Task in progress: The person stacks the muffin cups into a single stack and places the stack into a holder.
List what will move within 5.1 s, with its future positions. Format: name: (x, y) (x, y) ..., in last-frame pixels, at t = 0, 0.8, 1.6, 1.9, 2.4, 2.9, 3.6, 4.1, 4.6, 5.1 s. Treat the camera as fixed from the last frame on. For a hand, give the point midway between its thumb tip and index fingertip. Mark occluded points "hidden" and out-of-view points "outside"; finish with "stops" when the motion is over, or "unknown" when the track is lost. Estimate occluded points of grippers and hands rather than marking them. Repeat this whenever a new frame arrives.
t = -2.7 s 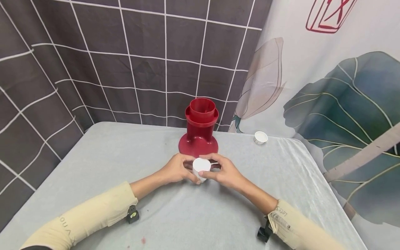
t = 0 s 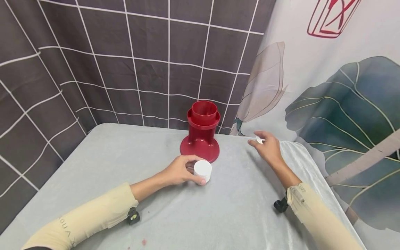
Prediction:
single white muffin cup: (260, 140) (262, 140) (245, 140) (232, 140) (210, 150) (204, 162) (202, 167) hidden hidden hidden
right hand: (255, 137) (263, 138) (246, 137) (232, 137) (209, 149) (202, 162) (202, 168) stops

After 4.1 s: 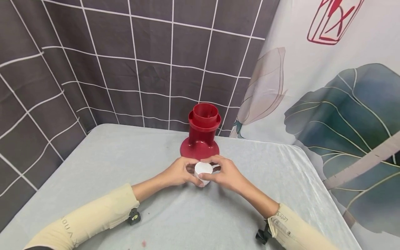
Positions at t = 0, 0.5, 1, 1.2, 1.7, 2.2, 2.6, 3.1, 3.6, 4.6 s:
stack of white muffin cups: (203, 174) (203, 173) (203, 173) (203, 173) (203, 173) (203, 173) (203, 166) (203, 152) (207, 133) (210, 102)
left hand: (208, 178) (208, 178) (207, 178) (208, 178) (206, 178) (203, 173) (203, 165) (203, 150) (206, 130) (209, 94)
right hand: (203, 170) (203, 171) (203, 170) (203, 170) (204, 171) (206, 174) (208, 165) (210, 150) (213, 131) (215, 94)

